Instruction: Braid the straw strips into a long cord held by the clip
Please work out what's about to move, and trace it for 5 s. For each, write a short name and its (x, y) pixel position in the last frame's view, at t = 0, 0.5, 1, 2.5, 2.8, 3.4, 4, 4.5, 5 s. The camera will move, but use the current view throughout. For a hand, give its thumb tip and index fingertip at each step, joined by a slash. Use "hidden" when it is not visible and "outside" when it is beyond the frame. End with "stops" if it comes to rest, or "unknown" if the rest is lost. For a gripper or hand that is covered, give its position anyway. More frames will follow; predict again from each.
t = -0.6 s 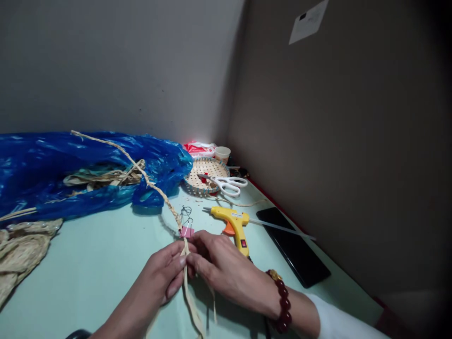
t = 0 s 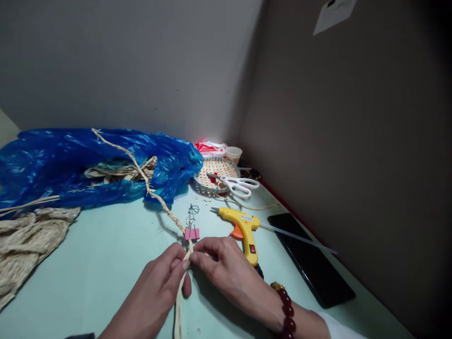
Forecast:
braided straw cord: (172, 216) (170, 219) (169, 220) (170, 220) (168, 221) (167, 221) (169, 225) stops
left hand: (194, 256)/(186, 279) (185, 263)/(188, 279) unknown
right hand: (196, 254)/(193, 269) (198, 258)/(196, 271) (192, 261)/(188, 275) (200, 265)/(199, 277) (191, 294)/(185, 298) (183, 263)/(189, 277) (197, 265)/(207, 283) (193, 266)/(190, 286) (198, 264)/(191, 289)

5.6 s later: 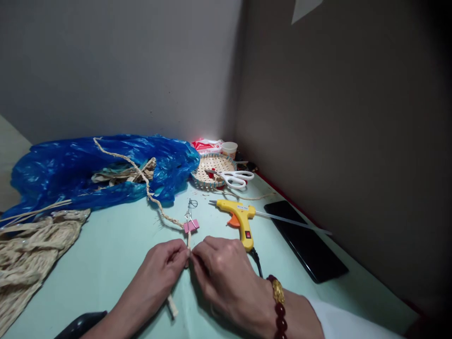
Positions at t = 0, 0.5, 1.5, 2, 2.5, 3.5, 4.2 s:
left hand: (192, 249)/(180, 266) (197, 254)/(185, 270) (188, 261)/(185, 282) (192, 296)/(200, 302) (198, 251)/(190, 263) (195, 257)/(186, 272) (190, 259)/(182, 286)
right hand: (197, 257)/(200, 268) (178, 300)/(185, 294) (195, 253)/(193, 268) (193, 260)/(187, 269) (197, 255)/(191, 269) (183, 281)/(192, 274) (198, 255)/(196, 263)

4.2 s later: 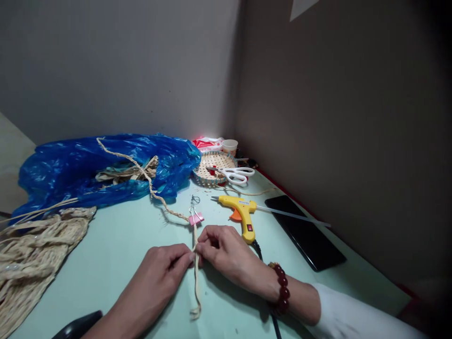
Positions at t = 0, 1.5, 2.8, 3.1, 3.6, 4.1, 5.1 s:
left hand: (194, 251)/(188, 276) (199, 247)/(194, 260) (200, 257)/(194, 276) (194, 254)/(188, 280) (202, 282)/(204, 296) (206, 252)/(199, 267) (202, 255)/(191, 271)
right hand: (202, 247)/(200, 255) (206, 252)/(200, 249) (197, 248)/(209, 267) (202, 249)/(201, 262) (198, 257)/(200, 268) (204, 254)/(198, 268) (201, 274)/(198, 268)

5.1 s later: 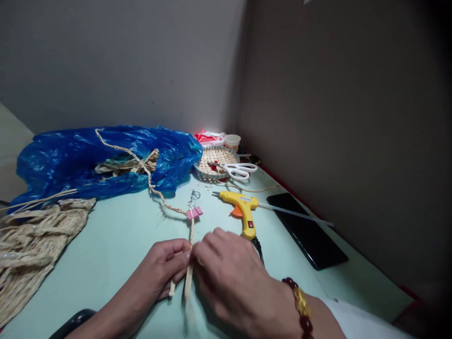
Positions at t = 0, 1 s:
left hand: (202, 250)/(190, 265) (195, 275)/(200, 293)
right hand: (200, 269)/(198, 263) (205, 254)/(202, 265)

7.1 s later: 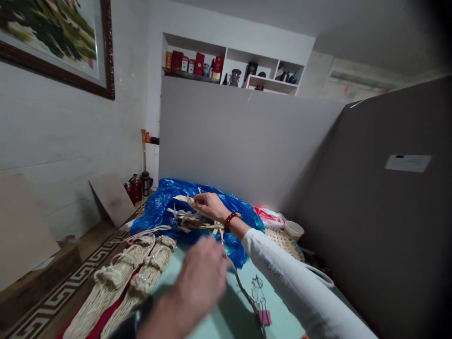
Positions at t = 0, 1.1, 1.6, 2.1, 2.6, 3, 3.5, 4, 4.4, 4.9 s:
wide pale husk strip: (188, 201) (192, 205) (195, 202) (187, 214) (199, 189) (208, 193) (221, 227) (281, 302) (326, 335) outside
left hand: (225, 257)/(226, 260) (196, 206)/(193, 203) (203, 208)/(200, 205) unknown
right hand: (191, 206)/(194, 205) (199, 212)/(200, 207) (199, 211)/(200, 206) (192, 218)/(192, 212) (201, 188)/(196, 188) (209, 184)/(208, 185) (220, 213)/(221, 215) (277, 266)/(274, 266) (324, 300)/(324, 302) (322, 315)/(308, 300)

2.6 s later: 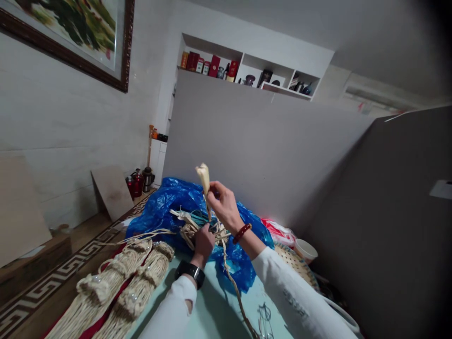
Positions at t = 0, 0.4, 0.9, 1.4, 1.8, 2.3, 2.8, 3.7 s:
wide pale husk strip: (207, 193) (218, 200) (231, 241) outside outside outside outside outside
left hand: (217, 230)/(213, 224) (218, 223)/(215, 217) (229, 208)/(228, 209) (305, 294)/(294, 278) outside/(347, 337) outside outside outside
right hand: (209, 192)/(204, 192) (220, 189)/(217, 190) (232, 227)/(232, 227) (313, 314)/(304, 310) outside outside outside outside

